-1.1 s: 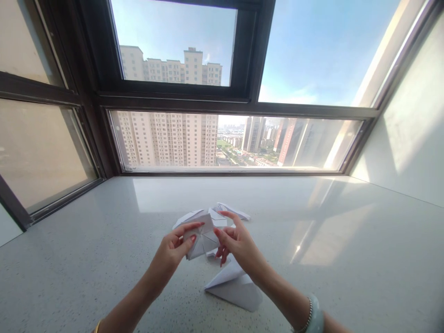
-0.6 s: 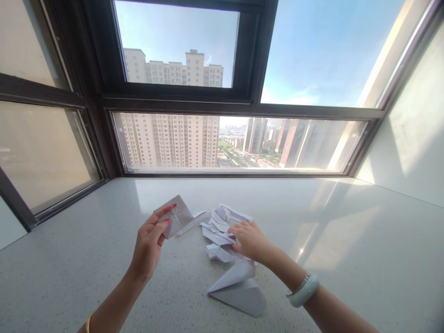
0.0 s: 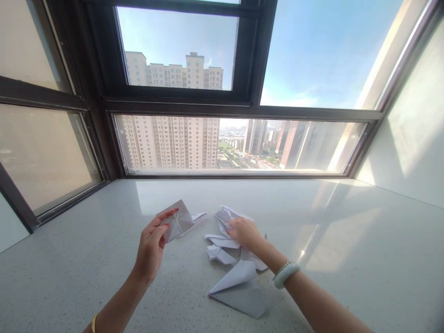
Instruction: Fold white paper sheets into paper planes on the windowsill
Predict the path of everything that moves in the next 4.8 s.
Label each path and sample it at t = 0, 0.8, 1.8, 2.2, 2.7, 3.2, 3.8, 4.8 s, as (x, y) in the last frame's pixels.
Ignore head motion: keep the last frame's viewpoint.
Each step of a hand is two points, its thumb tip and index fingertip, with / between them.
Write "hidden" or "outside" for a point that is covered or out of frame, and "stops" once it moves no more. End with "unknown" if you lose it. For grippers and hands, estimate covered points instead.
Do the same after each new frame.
square folded paper: (176, 220) (176, 221) (177, 223) (179, 223) (178, 223) (176, 221) (166, 215) (171, 219)
small creased folded paper: (225, 222) (230, 212) (250, 211) stops
small white paper plane: (222, 241) (222, 241) (222, 241) (222, 241) (222, 241) (233, 227) (250, 227) (251, 234)
long white paper plane: hidden (225, 257) (225, 257) (225, 257) (225, 257) (225, 257) (225, 257) (223, 240)
small folded paper piece: hidden (250, 239) (256, 237) (255, 221) (255, 225) hidden hidden hidden
left hand: (170, 223)/(175, 211) (170, 224)/(175, 212) (171, 226)/(175, 211) (172, 225)/(177, 214) (172, 225)/(176, 215) (170, 225)/(175, 213) (159, 220)/(163, 207) (166, 223)/(169, 210)
right hand: (228, 230)/(231, 231) (229, 209)/(228, 208) (258, 236)/(252, 230) (261, 221)/(255, 215) (253, 228)/(249, 219) (236, 230)/(232, 234) (252, 223)/(248, 223) (229, 230)/(228, 239)

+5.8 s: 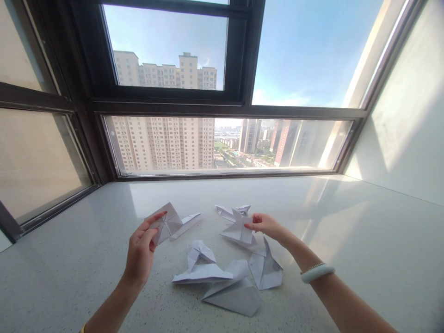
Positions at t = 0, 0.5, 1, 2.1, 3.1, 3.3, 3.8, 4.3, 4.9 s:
square folded paper: (166, 223) (167, 222) (167, 222) (195, 229) (203, 239) (199, 235) (203, 240) (188, 225) (188, 228)
small creased folded paper: (243, 210) (243, 210) (227, 211) (205, 249) (218, 259) (215, 272) (214, 263) (204, 244) (204, 248)
small white paper plane: (239, 231) (227, 250) stops
left hand: (160, 227)/(163, 215) (160, 227)/(164, 214) (160, 227)/(164, 214) (207, 255)/(192, 222) (214, 264)/(201, 226) (208, 257)/(197, 223) (209, 256)/(201, 228) (204, 257)/(183, 220) (201, 248)/(182, 221)
right hand: (243, 225)/(249, 228) (247, 210)/(242, 204) (232, 204)/(228, 214) (215, 262)/(207, 233) (219, 258)/(213, 237) (219, 265)/(215, 234) (228, 277)/(212, 264) (215, 258)/(217, 241) (212, 256)/(216, 235)

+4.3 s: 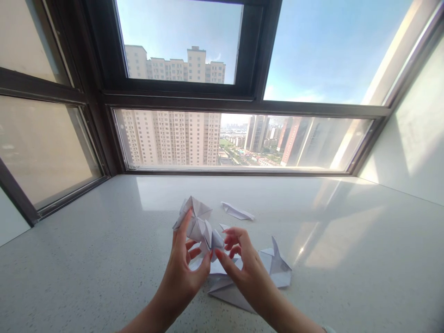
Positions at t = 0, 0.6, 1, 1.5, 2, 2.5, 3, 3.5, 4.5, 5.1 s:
square folded paper: (196, 219) (195, 223) (199, 225) (201, 223) (204, 222) (197, 221) (197, 225) (197, 230) (195, 227) (190, 219)
small creased folded paper: (212, 240) (212, 243) (212, 246) (217, 251) (215, 253) (249, 225) (207, 230) (201, 230) hidden hidden
folded paper with pointed flap: (277, 265) (277, 265) (277, 265) (277, 265) (277, 265) (277, 265) (277, 265) (277, 265) (254, 221) (214, 237)
left hand: (211, 252)/(191, 214) (209, 243)/(189, 215) (210, 246)/(192, 217) (208, 240)/(195, 214) (212, 246)/(201, 215) (198, 228)/(195, 213) (192, 228)/(201, 219) (193, 230)/(188, 215) (197, 230)/(199, 220) (203, 235)/(192, 213)
right hand: (223, 254)/(224, 238) (219, 252)/(224, 232) (219, 251)/(215, 239) (223, 245)/(227, 269) (220, 251)/(221, 241) (248, 214)/(249, 218) (208, 224)/(212, 222) (199, 227)/(203, 227) (259, 226)/(263, 219) (242, 246)/(235, 225)

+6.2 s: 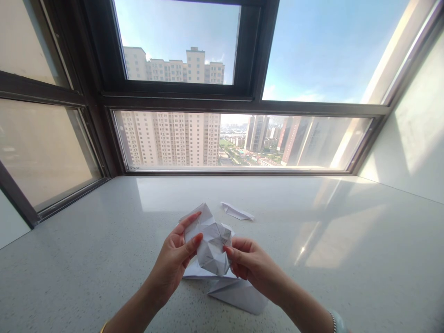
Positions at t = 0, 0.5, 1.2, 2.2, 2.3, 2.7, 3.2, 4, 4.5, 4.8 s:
square folded paper: (197, 223) (195, 225) (198, 227) (200, 230) (199, 230) (200, 231) (206, 230) (199, 231) (193, 226) (194, 227)
folded paper with pointed flap: (215, 248) (224, 249) (222, 246) (226, 242) (226, 243) (222, 247) (231, 246) (225, 246) (217, 239) (218, 242)
left hand: (202, 234)/(199, 213) (195, 227)/(196, 216) (210, 245)/(200, 217) (215, 248)/(201, 220) (214, 246)/(200, 219) (214, 248)/(201, 221) (217, 253)/(203, 218) (214, 246)/(197, 220) (208, 240)/(192, 216) (209, 244)/(192, 218)
right hand: (225, 250)/(226, 261) (233, 243)/(229, 239) (231, 237)/(227, 241) (228, 238)/(233, 244) (228, 240)/(234, 241) (222, 248)/(225, 231) (225, 246)/(230, 239) (216, 259)/(222, 237) (228, 244)/(222, 232) (221, 252)/(221, 234)

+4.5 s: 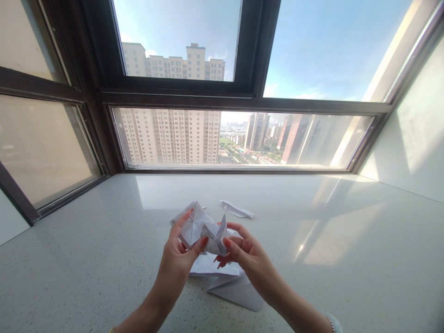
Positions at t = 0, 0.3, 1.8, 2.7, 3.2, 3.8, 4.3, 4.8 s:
square folded paper: (193, 224) (193, 225) (168, 206) (166, 206) (166, 205) (192, 222) (231, 239) (288, 222)
folded paper with pointed flap: (216, 237) (218, 239) (237, 240) (244, 225) (252, 222) hidden hidden hidden
left hand: (208, 238)/(192, 213) (208, 241)/(192, 216) (171, 213)/(167, 196) (169, 212)/(165, 195) (168, 211)/(165, 195) (188, 225)/(190, 210) (208, 241)/(201, 213) (188, 227)/(188, 212)
right hand: (228, 241)/(222, 229) (221, 249)/(221, 231) (236, 255)/(230, 236) (246, 219)/(244, 225) (255, 221)/(252, 216) (224, 235)/(221, 224) (229, 226)/(225, 222) (281, 214)/(284, 220)

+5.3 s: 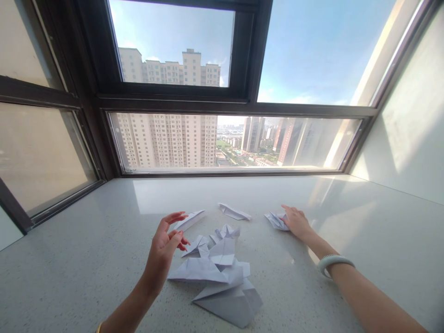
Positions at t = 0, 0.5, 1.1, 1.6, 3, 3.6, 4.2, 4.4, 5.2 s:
small white paper plane: (223, 252) (223, 252) (223, 252) (223, 252) (240, 231) (228, 247) stops
long white paper plane: (198, 271) (198, 271) (198, 271) (198, 271) (192, 235) (194, 235) (197, 235) (196, 231) (162, 204)
left hand: (184, 232)/(183, 216) (184, 232)/(187, 220) (175, 228)/(176, 216) (176, 228)/(179, 219) (197, 240)/(200, 238) (198, 236)/(199, 234) (204, 245)/(203, 228) (202, 243)/(198, 233) (168, 218)/(166, 207)
right hand: (282, 217)/(280, 208) (279, 221)/(269, 220) (276, 208)/(261, 203) (223, 245)/(217, 241) (248, 229)/(249, 236) (235, 239)/(240, 246) (270, 212)/(277, 201) (253, 214)/(251, 207) (236, 259)/(230, 240)

